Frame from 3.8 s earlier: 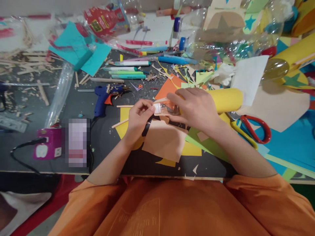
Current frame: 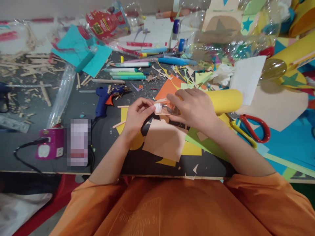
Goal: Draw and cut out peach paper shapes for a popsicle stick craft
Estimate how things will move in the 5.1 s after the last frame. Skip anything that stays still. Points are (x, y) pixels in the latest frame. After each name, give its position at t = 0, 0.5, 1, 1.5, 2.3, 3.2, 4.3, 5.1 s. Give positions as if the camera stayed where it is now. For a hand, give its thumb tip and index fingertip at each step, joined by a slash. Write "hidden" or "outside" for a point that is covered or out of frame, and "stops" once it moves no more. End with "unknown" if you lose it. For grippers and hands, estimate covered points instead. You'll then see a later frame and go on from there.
peach paper strip: (157, 113) (157, 116) (156, 117) (156, 111) (156, 111) (156, 111) (155, 110) (147, 112)
left hand: (159, 107)/(151, 108) (155, 110)/(148, 111) (155, 111)/(146, 111) (158, 109)/(148, 106) (158, 108)/(151, 101) (157, 108)/(151, 100) (155, 106)/(149, 101) (152, 103)/(148, 104)
right hand: (166, 110)/(170, 101) (166, 110)/(165, 102) (164, 110)/(165, 104) (162, 110)/(168, 98) (161, 111)/(168, 97) (161, 112)/(168, 98) (162, 109)/(168, 97) (166, 112)/(168, 91)

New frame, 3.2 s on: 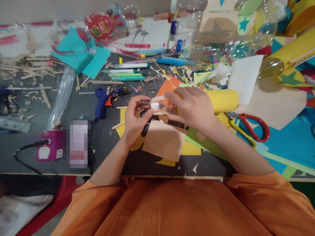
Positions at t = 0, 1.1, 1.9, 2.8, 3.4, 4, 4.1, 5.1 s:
plastic bottle wrapped in yellow paper: (204, 102) (204, 102) (206, 101) (185, 54) (174, 66) stops
peach paper strip: (155, 111) (154, 111) (146, 113) (146, 105) (150, 109) (164, 117) (164, 117) (171, 113)
black pen: hidden hidden hidden hidden hidden (191, 104) (192, 104) (210, 99)
left hand: (156, 108)/(149, 101) (153, 106)/(148, 102) (150, 104)/(147, 105) (148, 102)/(143, 111) (148, 103)/(144, 114) (165, 118)/(169, 106) (165, 117)/(169, 105) (171, 130)/(177, 123)
right hand: (160, 112)/(167, 99) (161, 110)/(167, 98) (164, 113)/(166, 92) (143, 69)/(146, 61) (168, 76)/(162, 76) (196, 108)/(193, 105) (197, 107)/(193, 105) (209, 106)/(205, 95)

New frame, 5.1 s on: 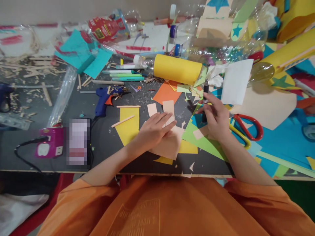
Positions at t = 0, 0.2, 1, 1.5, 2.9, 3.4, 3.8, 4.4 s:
black pen: (205, 100) (208, 113) (201, 111) (193, 119) hidden (191, 120) (191, 118) (192, 117)
left hand: (169, 129)/(175, 123) (168, 128)/(174, 121) (169, 134)/(173, 131) (171, 135)/(173, 133) stops
right hand: (204, 106)/(201, 96) (205, 106)/(200, 100) (186, 104)/(180, 110) (171, 117)/(173, 123) unknown

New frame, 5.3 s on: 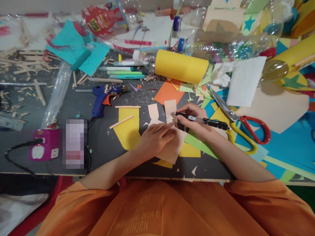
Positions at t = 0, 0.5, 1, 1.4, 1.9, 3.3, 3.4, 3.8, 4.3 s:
black pen: (201, 121) (195, 123) (196, 123) (197, 122) (201, 117) (207, 114) (205, 114) (204, 115) (203, 118)
left hand: (171, 135)/(174, 132) (171, 134)/(174, 126) stops
right hand: (175, 116)/(176, 115) (174, 120)/(174, 122) (174, 119)/(175, 122) (175, 118)/(177, 122) (175, 113)/(180, 120) (182, 110)/(190, 120) (181, 110)/(189, 120) (180, 112)/(188, 121) (177, 116)/(184, 125)

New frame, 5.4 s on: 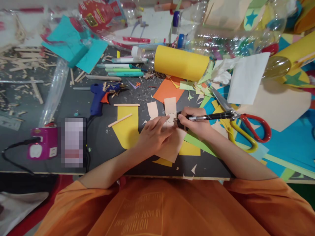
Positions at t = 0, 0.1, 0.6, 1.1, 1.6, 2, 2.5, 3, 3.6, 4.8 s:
peach paper strip: (171, 111) (171, 111) (171, 111) (171, 111) (171, 111) (171, 111) (171, 111) (171, 111) (175, 116) (171, 115)
black pen: (204, 117) (200, 118) (199, 118) (199, 118) (200, 117) (203, 115) (203, 115) (203, 116) (213, 111) (197, 117)
left hand: (167, 134)/(176, 126) (167, 133)/(176, 126) (168, 134)/(176, 126) (168, 134)/(175, 126) (168, 133)/(175, 127) (169, 134)/(174, 127) (169, 134)/(175, 127) (168, 134)/(174, 127) (174, 140)/(178, 131) (172, 137)/(175, 131)
right hand: (177, 117)/(184, 125) (175, 118)/(182, 125) (176, 118)/(182, 125) (177, 118)/(186, 126) (178, 117)/(188, 125) (179, 113)/(189, 122) (180, 112)/(189, 121) (179, 112)/(189, 121) (190, 98)/(183, 106) (173, 116)/(179, 123)

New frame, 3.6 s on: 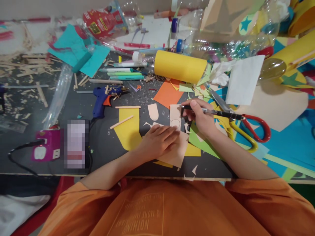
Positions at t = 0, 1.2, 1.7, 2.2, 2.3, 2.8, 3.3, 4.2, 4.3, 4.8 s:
black pen: (212, 112) (197, 117) (197, 116) (197, 114) (197, 111) (195, 112) (195, 113) (197, 115) (195, 113) (194, 112)
right hand: (189, 100)/(183, 108) (173, 117)/(180, 124) (173, 117)/(179, 124) (173, 114)/(179, 118) (173, 111)/(182, 118) (171, 113)/(180, 121) (170, 112)/(179, 120) stops

